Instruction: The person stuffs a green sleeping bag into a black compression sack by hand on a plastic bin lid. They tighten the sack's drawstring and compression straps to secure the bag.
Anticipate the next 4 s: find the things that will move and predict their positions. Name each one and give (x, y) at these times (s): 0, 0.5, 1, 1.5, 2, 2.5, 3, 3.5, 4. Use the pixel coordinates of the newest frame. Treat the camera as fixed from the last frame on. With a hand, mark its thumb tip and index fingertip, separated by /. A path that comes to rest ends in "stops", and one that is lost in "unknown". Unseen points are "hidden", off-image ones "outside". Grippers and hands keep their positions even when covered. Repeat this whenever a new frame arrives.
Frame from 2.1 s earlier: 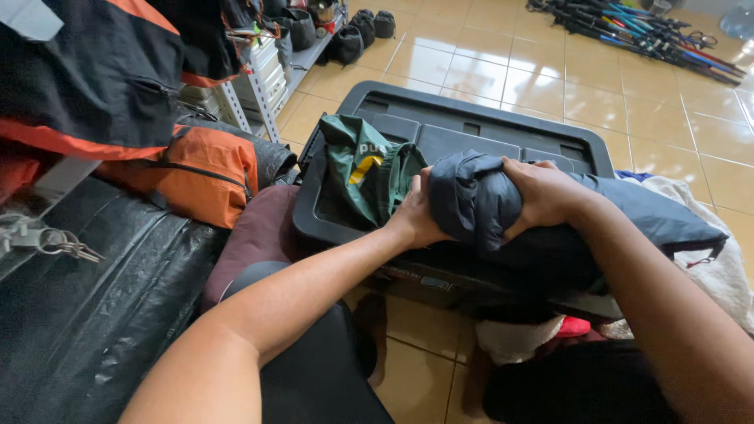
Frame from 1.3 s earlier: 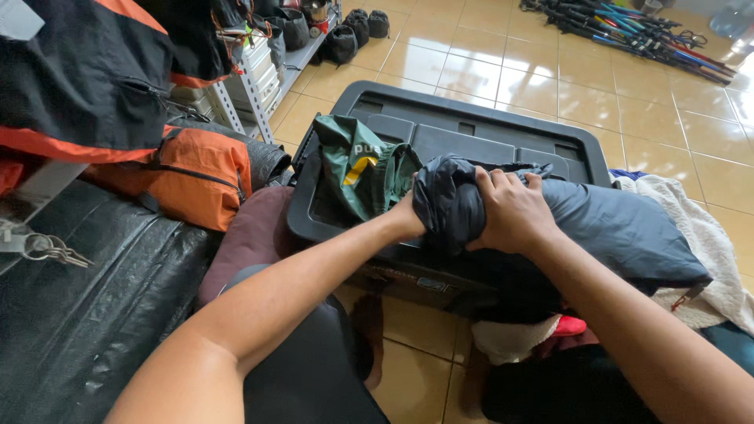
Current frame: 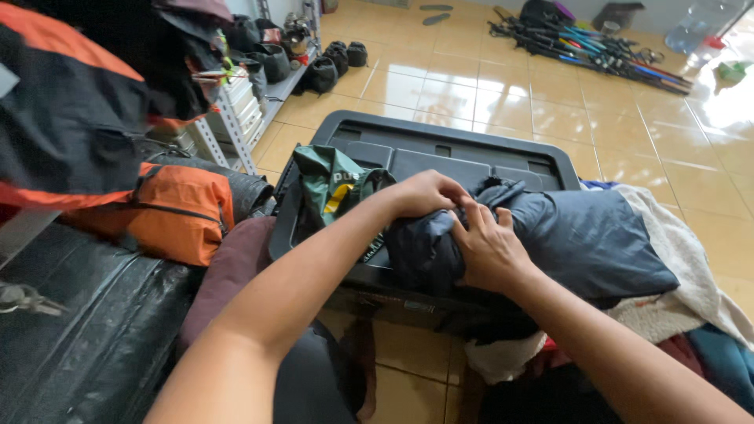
dark blue-grey sleeping bag: (533, 245) (529, 240) (531, 246) (503, 229) (490, 222) (492, 224) (499, 227) (504, 231) (496, 236)
green stuff sack with yellow logo: (338, 191) (338, 191) (343, 199) (330, 182) (332, 159) (345, 162) (370, 155) (380, 171) (387, 181)
left hand: (454, 207)/(469, 203) (436, 210)/(437, 196) (359, 199)/(362, 167) (382, 191)/(401, 183) (384, 198)/(409, 187) (393, 208)/(413, 202) (377, 204)/(378, 198) (426, 244)/(432, 225) (445, 264)/(429, 220)
right hand: (464, 289)/(452, 215) (470, 286)/(440, 212) (465, 278)/(449, 205) (443, 273)/(423, 207) (422, 241)/(413, 160) (421, 246)/(410, 168) (413, 216)/(421, 158) (419, 189)/(431, 153) (454, 213)/(443, 151)

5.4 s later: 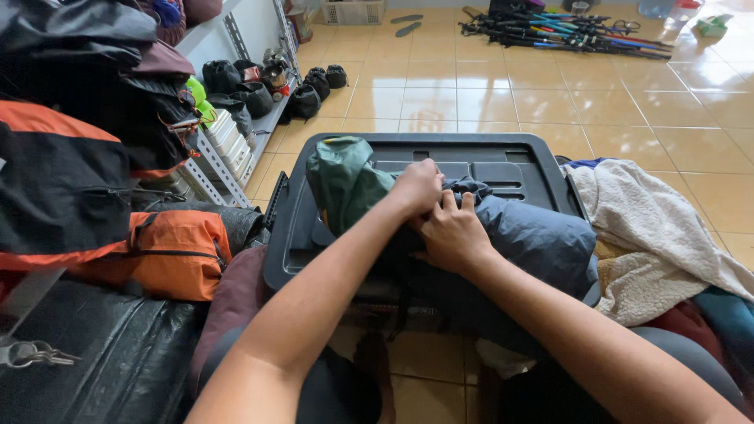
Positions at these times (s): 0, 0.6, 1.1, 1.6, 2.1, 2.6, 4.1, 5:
dark blue-grey sleeping bag: (501, 247) (494, 242) (490, 244) (485, 247) (482, 244) (485, 245) (455, 213) (461, 224)
green stuff sack with yellow logo: (353, 186) (358, 214) (351, 220) (345, 218) (352, 219) (345, 231) (313, 202) (312, 216)
left hand: (445, 175)/(436, 180) (405, 173)/(384, 173) (366, 183)/(354, 196) (399, 182)/(399, 190) (429, 174)/(438, 169) (393, 260)/(397, 181) (409, 231)/(418, 150) (422, 190)/(426, 172)
right hand: (415, 258)/(419, 217) (424, 268)/(401, 217) (440, 289)/(396, 222) (439, 291)/(391, 233) (432, 272)/(395, 235) (473, 274)/(459, 182) (482, 214)/(497, 164) (484, 221)/(504, 167)

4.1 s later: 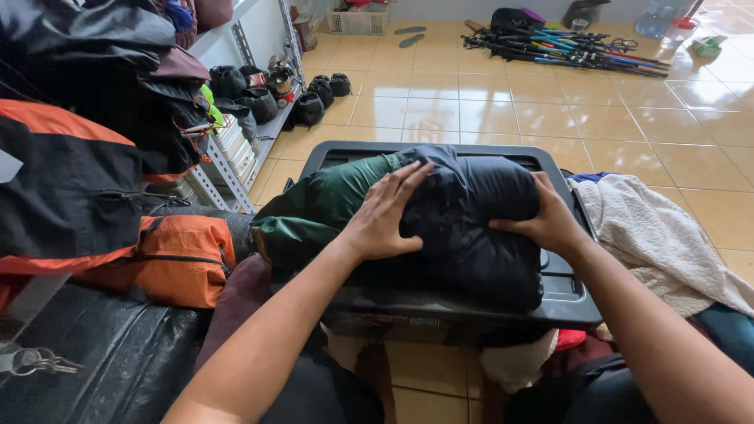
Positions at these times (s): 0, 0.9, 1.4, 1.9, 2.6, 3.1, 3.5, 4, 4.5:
dark blue-grey sleeping bag: (465, 226) (472, 237) (480, 246) (467, 242) (456, 226) (456, 226) (459, 236) (443, 245) (447, 252)
green stuff sack with yellow logo: (324, 212) (321, 226) (334, 247) (332, 201) (359, 170) (347, 166) (345, 164) (357, 154) (370, 151)
left hand: (419, 243)/(431, 163) (433, 203)/(437, 185) (398, 193)/(372, 196) (423, 175)/(417, 175) (410, 214)/(391, 219) (387, 190)/(376, 181) (393, 214)/(393, 200) (378, 199)/(386, 185) (410, 219)/(400, 207)
right hand: (491, 228)/(507, 179) (495, 235)/(515, 182) (475, 270)/(473, 183) (458, 259)/(453, 198) (443, 229)/(453, 155) (407, 246)/(408, 226) (408, 252)/(403, 232) (407, 255)/(417, 186) (410, 224)/(416, 213)

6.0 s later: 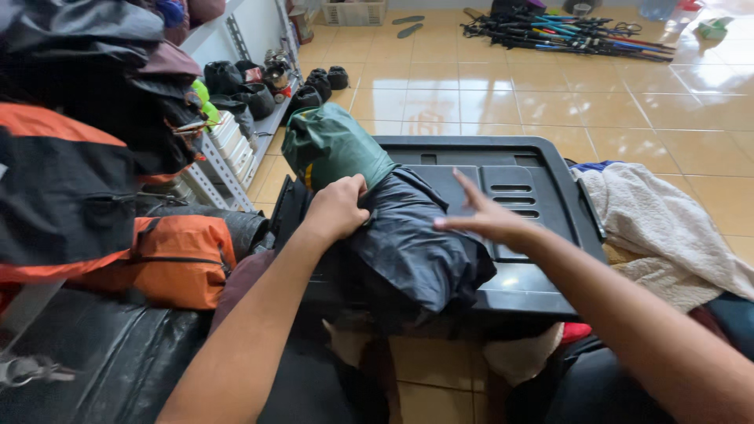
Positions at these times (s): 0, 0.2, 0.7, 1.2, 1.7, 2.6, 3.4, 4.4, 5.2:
dark blue-grey sleeping bag: (412, 245) (411, 239) (441, 227) (430, 235) (428, 242) (450, 228) (431, 228) (417, 234) (464, 215)
green stuff sack with yellow logo: (333, 151) (349, 139) (390, 141) (408, 137) (404, 143) (415, 138) (404, 132) (375, 142) (406, 134)
left hand: (363, 213)/(360, 200) (374, 184)/(372, 181) (381, 194)/(382, 178) (392, 176)/(391, 164) (403, 206)/(403, 195) (401, 218)/(407, 203) (412, 173)/(404, 169) (393, 187)/(388, 167) (400, 194)/(396, 184)
right hand: (436, 230)/(456, 173) (414, 242)/(428, 185) (428, 218)/(430, 181) (388, 251)/(408, 183) (406, 236)/(411, 211) (425, 230)/(426, 183) (413, 229)/(422, 179) (413, 228)/(427, 164) (419, 243)/(404, 176)

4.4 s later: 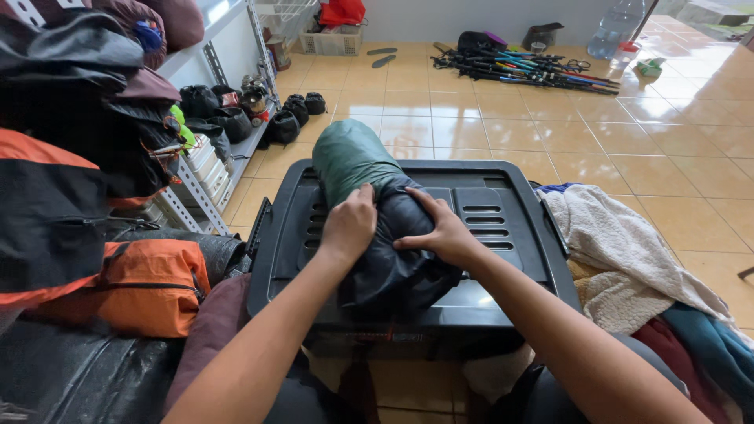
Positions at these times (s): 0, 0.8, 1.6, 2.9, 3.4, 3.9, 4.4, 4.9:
dark blue-grey sleeping bag: (398, 253) (442, 234) (437, 239) (417, 239) (416, 242) (409, 250) (408, 227) (410, 238)
green stuff sack with yellow logo: (356, 165) (385, 158) (358, 168) (348, 167) (355, 158) (344, 167) (361, 166) (361, 158)
left hand: (374, 208)/(369, 188) (381, 214)/(376, 205) (385, 223)/(376, 219) (380, 225)/(374, 218) (365, 206)/(356, 201) (369, 236)/(364, 228) (379, 241)/(381, 225) (370, 222)/(365, 213)
right hand: (394, 247)/(406, 186) (400, 262)/(385, 197) (398, 257)/(404, 195) (413, 227)/(411, 179) (388, 251)/(381, 212) (380, 238)/(375, 235) (398, 243)/(398, 200) (394, 259)/(387, 209)

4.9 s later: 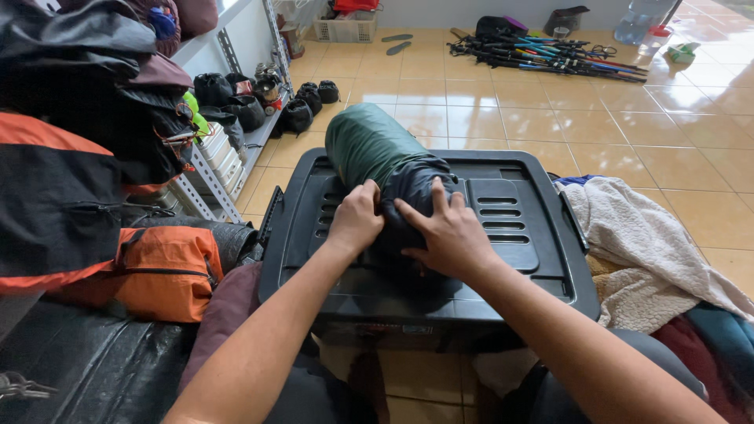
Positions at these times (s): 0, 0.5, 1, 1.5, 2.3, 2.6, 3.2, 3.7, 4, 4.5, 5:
dark blue-grey sleeping bag: (421, 230) (425, 237) (406, 238) (405, 232) (416, 248) (416, 254) (405, 260) (398, 248) (394, 255) (388, 257) (459, 260)
green stuff sack with yellow logo: (371, 147) (363, 164) (353, 166) (356, 169) (371, 163) (370, 167) (379, 161) (385, 154) (388, 159) (409, 163) (448, 162)
left hand: (380, 213)/(375, 204) (399, 241)/(392, 234) (387, 216)/(377, 205) (450, 248)/(454, 249) (419, 222)/(415, 218) (393, 229)/(398, 208) (422, 242)/(419, 197) (407, 229)/(409, 195) (399, 224)/(391, 174) (390, 221)/(391, 174) (418, 235)/(421, 209)
right hand: (403, 251)/(398, 200) (413, 241)/(409, 216) (399, 240)/(398, 198) (420, 220)/(412, 209) (424, 218)/(427, 186) (419, 230)/(429, 204) (430, 218)/(427, 209) (419, 200)/(417, 201) (407, 208)/(409, 206) (424, 221)/(424, 215) (441, 232)/(445, 171)

